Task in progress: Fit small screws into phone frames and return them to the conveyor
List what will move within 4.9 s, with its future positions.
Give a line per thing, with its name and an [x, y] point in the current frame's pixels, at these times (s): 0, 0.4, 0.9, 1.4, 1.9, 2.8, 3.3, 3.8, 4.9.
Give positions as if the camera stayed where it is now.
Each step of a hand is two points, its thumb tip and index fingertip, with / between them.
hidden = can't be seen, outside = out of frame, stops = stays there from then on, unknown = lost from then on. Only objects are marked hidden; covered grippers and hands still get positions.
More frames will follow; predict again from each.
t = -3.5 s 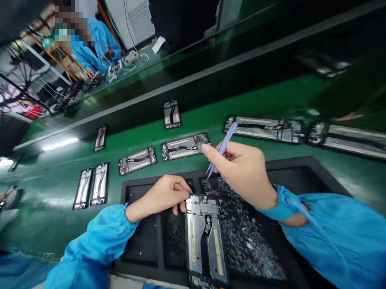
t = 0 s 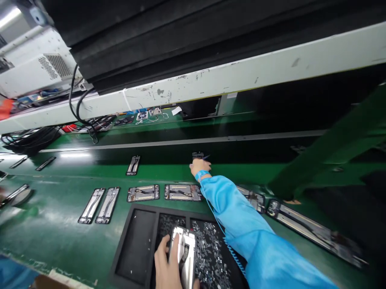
purple tweezers: [206, 158] [216, 197] [207, 250] [215, 236] [211, 234] [219, 230] [215, 265] [209, 266] [209, 242]
phone frame with ribbon cable: hidden [167, 162] [169, 157] [176, 168] stops
phone frame with ribbon cable: [198, 157] [197, 199] [186, 269] [187, 262] [185, 261] [188, 262] [178, 247] [188, 262] [170, 254]
right hand: [188, 161]/[191, 158] [196, 212]/[203, 206] [193, 249]/[194, 246] [197, 233]/[200, 244] [193, 231]/[196, 243] [212, 225]/[212, 231] [205, 244]/[198, 243] [202, 249]/[199, 242] [196, 238]/[198, 243]

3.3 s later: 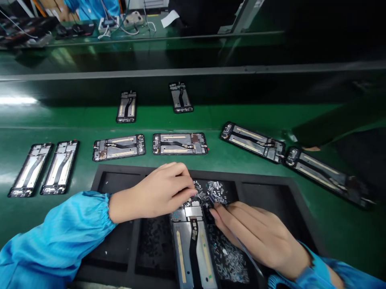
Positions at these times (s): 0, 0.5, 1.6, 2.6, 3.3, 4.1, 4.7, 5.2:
purple tweezers: [241, 245] [225, 241] [260, 232] [285, 208] [208, 196] [203, 187] [194, 187] [214, 188]
phone frame with ribbon cable: [193, 247] [191, 235] [184, 270] [191, 238] [191, 235] [193, 234] [193, 236] [191, 243]
left hand: [196, 189]/[192, 193] [203, 276]/[202, 250] [193, 232]/[198, 226] [210, 287]/[203, 242] [201, 264]/[206, 238] [202, 275]/[210, 242] [203, 275]/[210, 243] [169, 197]/[176, 201]
right hand: [217, 213]/[210, 214] [211, 217]/[207, 209] [226, 224]/[222, 226] [224, 200]/[217, 200] [183, 201]/[178, 197] [182, 189]/[179, 186] [177, 190]/[173, 189] [192, 191]/[188, 196]

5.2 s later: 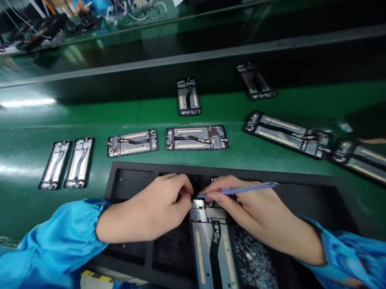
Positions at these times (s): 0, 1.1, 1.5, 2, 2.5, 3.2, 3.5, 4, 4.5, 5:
purple tweezers: [240, 189] [252, 168] [246, 169] [241, 171] [264, 163] [286, 170] [282, 168] [293, 159] [321, 139] [329, 129]
phone frame with ribbon cable: [213, 247] [220, 251] [222, 255] [225, 256] [228, 265] [240, 283] [244, 285] [243, 275] [206, 73] [197, 43]
left hand: [186, 196]/[193, 200] [191, 202]/[199, 205] [194, 203]/[196, 207] [197, 206]/[199, 205] [185, 204]/[179, 195] [216, 238]/[197, 205] [224, 238]/[196, 204] [223, 247]/[200, 209] [175, 109]/[147, 78] [189, 79]/[177, 71]
right hand: [214, 191]/[207, 196] [227, 171]/[224, 185] [226, 171]/[223, 184] [223, 175]/[222, 186] [242, 163]/[231, 172] [273, 177]/[246, 177] [272, 173]/[241, 174] [288, 162]/[245, 168] [344, 123]/[266, 140] [352, 114]/[283, 126]

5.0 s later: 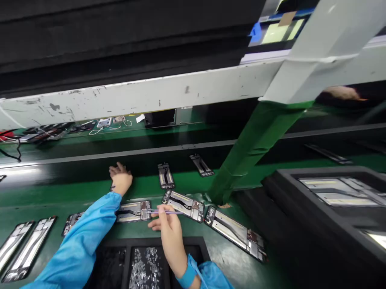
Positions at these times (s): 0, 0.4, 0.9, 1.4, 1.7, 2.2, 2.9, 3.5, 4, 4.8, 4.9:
purple tweezers: [167, 213] [184, 225] [153, 234] [136, 254] [142, 246] [145, 245] [148, 260] outside outside [119, 250] [118, 251]
phone frame with ribbon cable: [121, 172] [120, 191] stops
phone frame with ribbon cable: [165, 175] [166, 169] outside outside outside outside outside outside outside outside outside
left hand: [134, 172]/[129, 167] [170, 168]/[163, 164] outside/[93, 267] outside/[124, 275] outside/[124, 278] outside/[125, 276] [132, 274]/[127, 274] outside outside outside outside
right hand: [164, 208]/[159, 209] [181, 219]/[179, 203] [148, 228]/[144, 240] [123, 260]/[130, 271] [129, 246]/[136, 234] [134, 245]/[138, 234] [133, 261]/[138, 258] [134, 276]/[135, 280] [128, 278]/[131, 279] [109, 246]/[115, 268] [109, 247]/[115, 269]

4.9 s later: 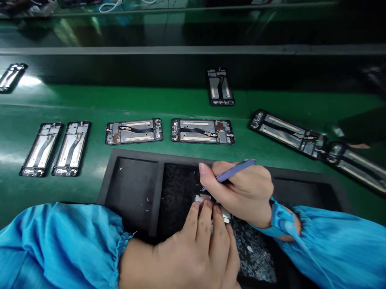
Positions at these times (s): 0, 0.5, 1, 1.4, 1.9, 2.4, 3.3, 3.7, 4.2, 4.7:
purple tweezers: [231, 173] [236, 177] [248, 164] [228, 170] [219, 170] [258, 181] [255, 188] stops
phone frame with ribbon cable: [213, 229] [213, 228] [214, 226] [213, 225] [213, 224] [214, 227] [216, 223] stops
left hand: [242, 275]/[232, 226] [242, 276]/[231, 226] [241, 274]/[231, 225] [244, 281]/[231, 225] [246, 281]/[230, 225] [242, 275]/[232, 226] [239, 272]/[229, 222] [235, 264]/[228, 221] [236, 263]/[227, 221] [237, 261]/[227, 221]
right hand: [202, 165]/[227, 196] [199, 168]/[222, 194] [205, 166]/[205, 174] [202, 173]/[202, 176] [197, 174]/[195, 177] [227, 183]/[219, 185] [226, 191]/[218, 190] stops

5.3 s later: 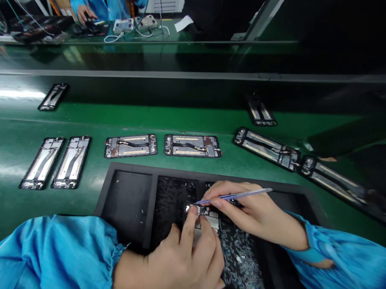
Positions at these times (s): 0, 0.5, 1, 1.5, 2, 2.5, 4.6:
purple tweezers: [233, 196] [232, 197] [234, 197] [233, 197] [233, 198] [234, 198] [288, 150]
phone frame with ribbon cable: [203, 231] [203, 231] [203, 231] [203, 232] [202, 232] [203, 232] [203, 79]
phone frame with ribbon cable: [53, 97] [53, 97] [53, 97] [53, 97] [53, 97] [53, 97] [39, 40]
left hand: [224, 271]/[215, 231] [224, 272]/[215, 230] [222, 269]/[215, 230] [224, 272]/[216, 231] [222, 271]/[215, 231] [221, 270]/[214, 231] [107, 80]/[96, 77]
right hand: [211, 199]/[206, 202] [211, 199]/[206, 202] [211, 198]/[207, 201] [210, 200]/[205, 202] [210, 200]/[205, 202] [210, 198]/[205, 201] [280, 143]/[247, 154]

